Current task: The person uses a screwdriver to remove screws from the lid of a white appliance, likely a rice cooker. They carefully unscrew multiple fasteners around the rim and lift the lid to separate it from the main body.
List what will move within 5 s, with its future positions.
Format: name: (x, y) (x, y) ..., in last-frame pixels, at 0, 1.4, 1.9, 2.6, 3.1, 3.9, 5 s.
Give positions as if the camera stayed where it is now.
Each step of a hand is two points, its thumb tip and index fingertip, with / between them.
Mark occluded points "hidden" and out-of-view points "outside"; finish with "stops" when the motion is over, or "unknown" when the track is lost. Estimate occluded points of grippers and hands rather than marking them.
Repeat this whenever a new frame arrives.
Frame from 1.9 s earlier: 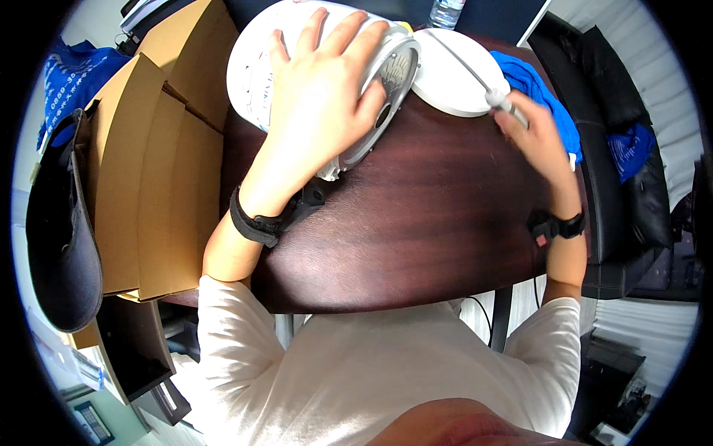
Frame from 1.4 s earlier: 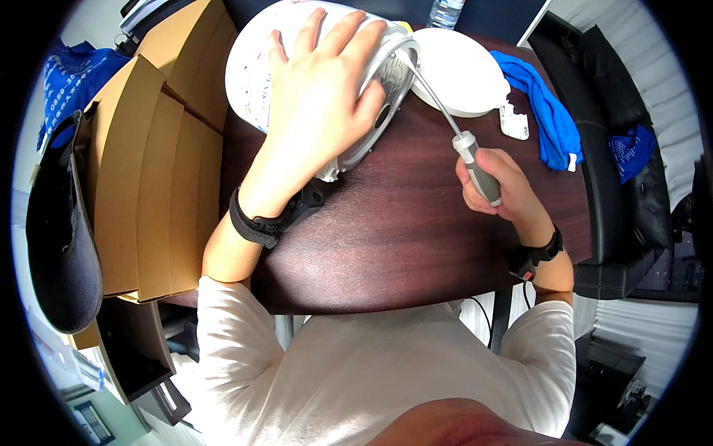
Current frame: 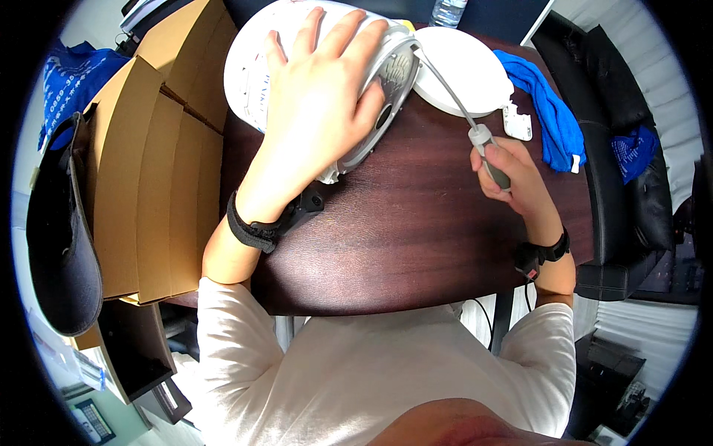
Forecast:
grey-handled screwdriver: (476, 129) (465, 138) (465, 139) (493, 98) (500, 111) (465, 141) (469, 139)
right hand: (487, 145)/(478, 169) (481, 146)/(473, 181) (482, 148)/(474, 182) (502, 120)/(511, 104) (505, 128)/(495, 149) (481, 149)/(472, 186) (486, 146)/(479, 185)

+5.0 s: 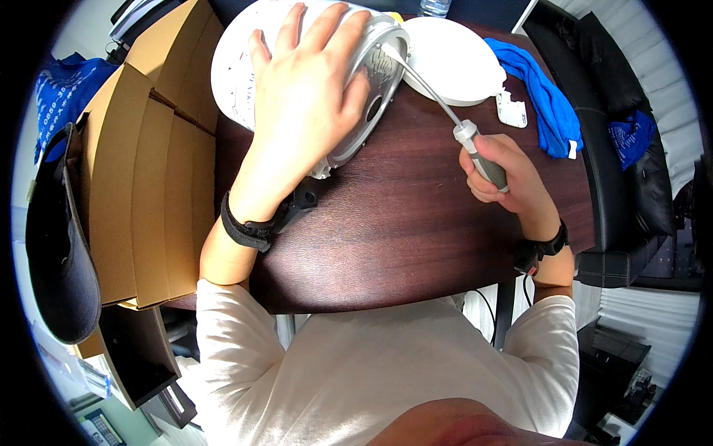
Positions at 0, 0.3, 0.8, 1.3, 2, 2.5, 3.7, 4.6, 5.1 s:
grey-handled screwdriver: (461, 127) (461, 127) (470, 123) (485, 94) (471, 114) (459, 125) (496, 79) (395, 59) (501, 64)
right hand: (479, 133)/(473, 173) (480, 133)/(473, 173) (494, 122)/(487, 166) (493, 118)/(505, 113) (487, 125)/(477, 156) (477, 130)/(468, 169) (449, 85)/(450, 99) (382, 62)/(395, 49) (486, 70)/(487, 74)

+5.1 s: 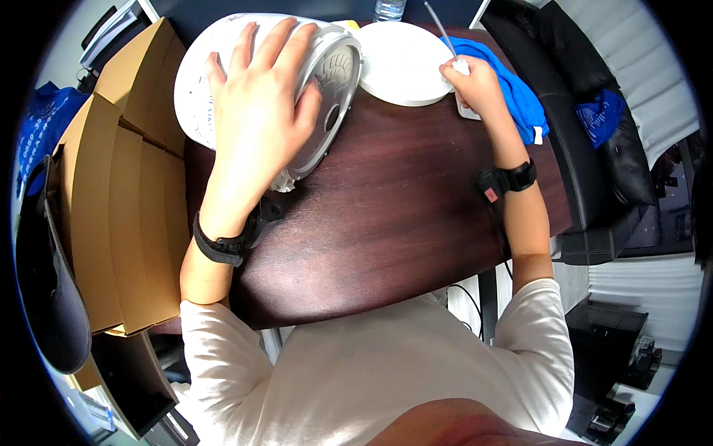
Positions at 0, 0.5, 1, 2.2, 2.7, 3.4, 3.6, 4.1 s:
grey-handled screwdriver: (457, 60) (447, 50) (480, 43) (446, 79) (432, 73) (484, 81) (491, 109) (489, 117)
left hand: (305, 81)/(310, 29) (306, 84)/(309, 31) (304, 75)/(307, 32) (311, 69)/(312, 24) (316, 68)/(315, 25) (312, 68)/(314, 24) (311, 66)/(315, 23) (312, 61)/(305, 21)
right hand: (442, 68)/(444, 71) (434, 58)/(442, 70) (483, 63)/(468, 47) (437, 85)/(447, 81) (429, 85)/(443, 85) (475, 92)/(483, 97) (484, 119)/(491, 123) (485, 138)/(476, 120)

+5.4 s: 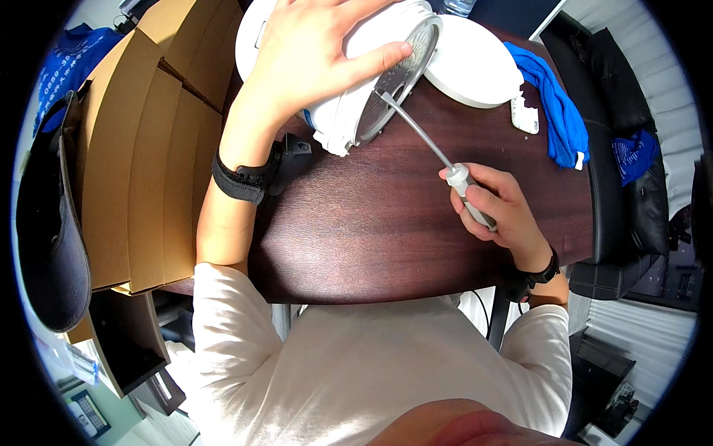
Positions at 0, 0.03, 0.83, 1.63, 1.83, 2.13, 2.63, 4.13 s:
grey-handled screwdriver: (453, 171) (453, 171) (479, 140) (483, 149) (478, 154) (475, 153) (486, 139) (483, 154)
right hand: (466, 189)/(439, 177) (466, 189)/(439, 177) (500, 149)/(488, 161) (506, 176)/(503, 145) (504, 188)/(497, 156) (516, 166)/(496, 157) (504, 167)/(508, 146) (529, 166)/(496, 166)

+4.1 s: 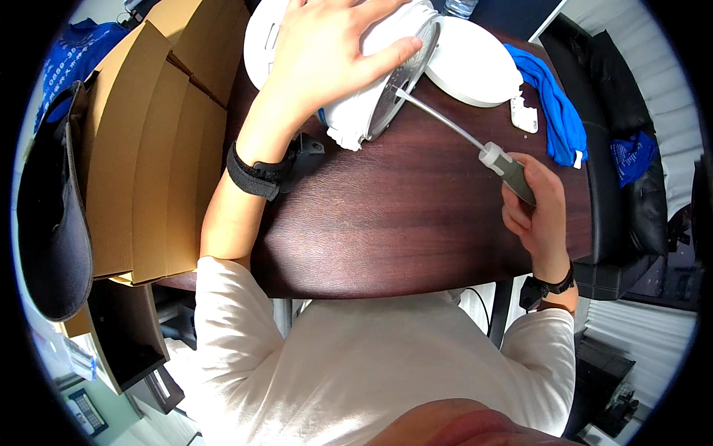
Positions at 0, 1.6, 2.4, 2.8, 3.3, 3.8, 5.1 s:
right hand: (529, 161)/(497, 161) (525, 164)/(491, 166) (527, 164)/(495, 165) (500, 184)/(516, 157) (538, 162)/(515, 154) (527, 175)/(535, 147) (548, 169)/(553, 133)

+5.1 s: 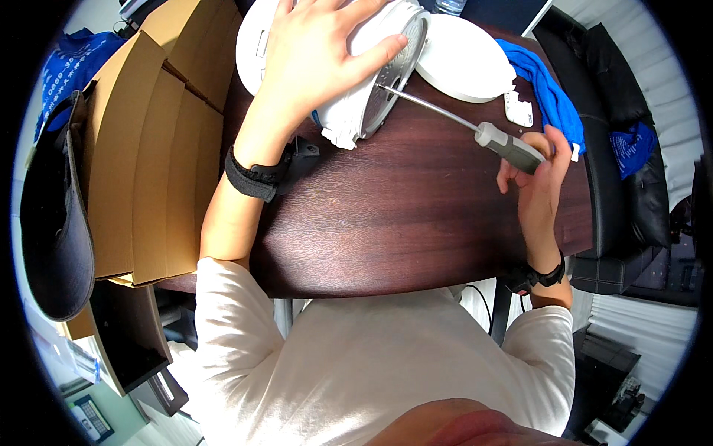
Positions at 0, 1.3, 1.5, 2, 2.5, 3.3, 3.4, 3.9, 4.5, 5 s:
grey-handled screwdriver: (479, 130) (478, 125) (482, 130) (478, 132) (479, 130) (478, 132) (479, 132) (519, 133) (554, 173) (559, 174)
small metal screw: (379, 85) (379, 85) (378, 85) (379, 85) (380, 85) (379, 85) (381, 85) (445, 86) (521, 132) (522, 133)
right hand: (542, 161)/(545, 125) (535, 147)/(521, 123) (539, 149)/(530, 121) (539, 147)/(525, 122) (527, 155)/(520, 136) (527, 161)/(524, 149) (526, 161)/(525, 151) (555, 163)/(556, 157) (569, 192)/(571, 188) (576, 194)/(575, 190)

